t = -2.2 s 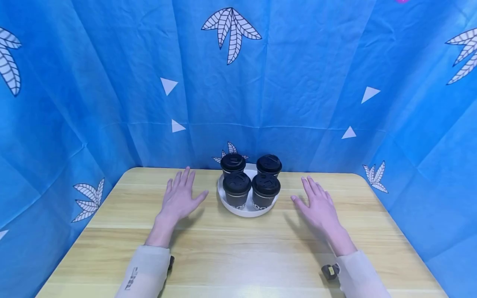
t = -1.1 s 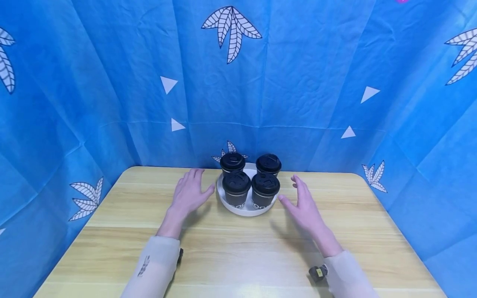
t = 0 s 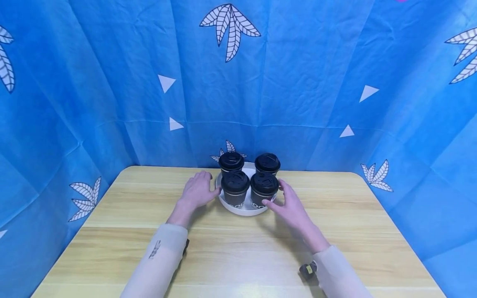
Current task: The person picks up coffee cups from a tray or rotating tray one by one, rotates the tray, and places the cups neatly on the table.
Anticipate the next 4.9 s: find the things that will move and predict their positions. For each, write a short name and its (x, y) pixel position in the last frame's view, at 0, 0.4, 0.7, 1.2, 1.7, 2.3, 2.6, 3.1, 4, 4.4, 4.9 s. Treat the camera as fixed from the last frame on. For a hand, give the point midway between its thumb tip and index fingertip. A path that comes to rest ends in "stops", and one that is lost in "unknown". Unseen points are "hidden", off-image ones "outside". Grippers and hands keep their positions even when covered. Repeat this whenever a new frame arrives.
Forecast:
black lidded coffee cup: (263, 190) (263, 190) (264, 190) (264, 189) (263, 190) (266, 189) (268, 188) (271, 185) (285, 185) (292, 184) (301, 183)
right hand: (269, 189) (265, 190) (262, 191) (262, 192) (261, 192) (264, 191) (264, 190) (268, 187) (281, 187) (289, 186) (298, 185)

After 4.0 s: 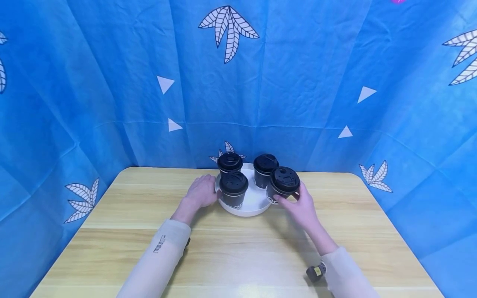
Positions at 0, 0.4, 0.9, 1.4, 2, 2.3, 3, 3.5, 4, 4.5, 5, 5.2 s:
black lidded coffee cup: (283, 185) (290, 184) (299, 183) (306, 181) (309, 176) (313, 174) (323, 170) (329, 169) (332, 172) stops
right hand: (280, 187) (288, 185) (297, 185) (304, 182) (307, 177) (312, 175) (323, 171) (329, 170) (332, 172) (333, 174) (336, 173) (341, 172)

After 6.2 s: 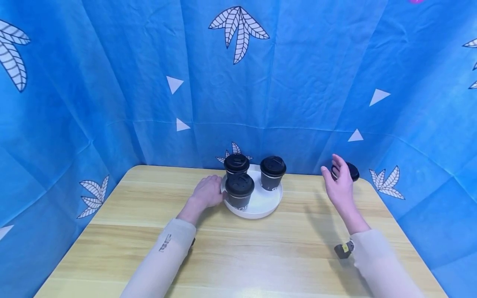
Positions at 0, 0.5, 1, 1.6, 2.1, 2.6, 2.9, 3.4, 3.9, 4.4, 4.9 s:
black lidded coffee cup: (239, 190) (239, 190) (239, 190) (239, 190) (239, 190) (239, 190) (238, 189) (237, 188) (235, 187) (234, 185) (232, 183)
right hand: (327, 160) (305, 169) (289, 177) (280, 184) (279, 189) (279, 189) (279, 191) (278, 193) (278, 196) (283, 187) (280, 190)

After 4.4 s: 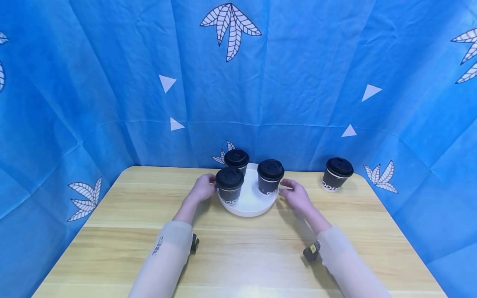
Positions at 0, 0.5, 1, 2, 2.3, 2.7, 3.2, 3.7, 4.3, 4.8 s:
left hand: (213, 183) (211, 182) (211, 182) (218, 193) stops
right hand: (279, 185) (276, 188) (275, 189) (273, 194) (275, 193) (279, 188) (274, 186) (268, 184) stops

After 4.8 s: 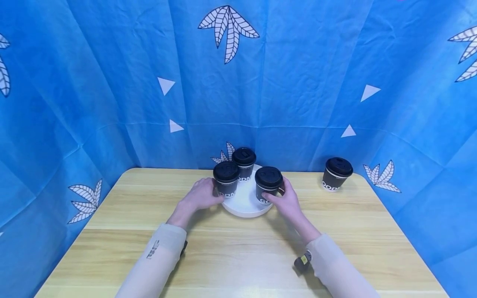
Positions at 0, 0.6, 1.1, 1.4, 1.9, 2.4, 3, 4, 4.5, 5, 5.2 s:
black lidded coffee cup: (268, 185) (268, 181) (272, 177) (276, 174) (280, 173) (285, 172) (289, 171) (297, 170) (300, 172) (304, 173) (306, 172)
right hand: (268, 185) (267, 182) (272, 178) (275, 175) (281, 174) (285, 173) (290, 171) (297, 171) (301, 172) (305, 172) (306, 172)

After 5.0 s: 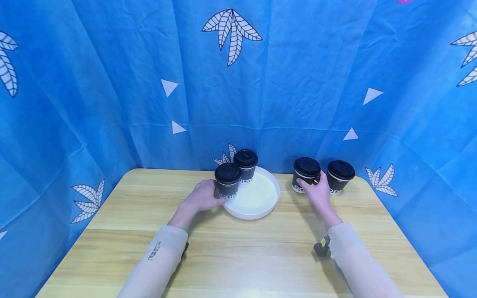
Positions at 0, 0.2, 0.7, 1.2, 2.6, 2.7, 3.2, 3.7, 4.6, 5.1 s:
right hand: (306, 174) (307, 174) (309, 174) (311, 174) (314, 179) (315, 180) (318, 181) (297, 180) (277, 190) (276, 192)

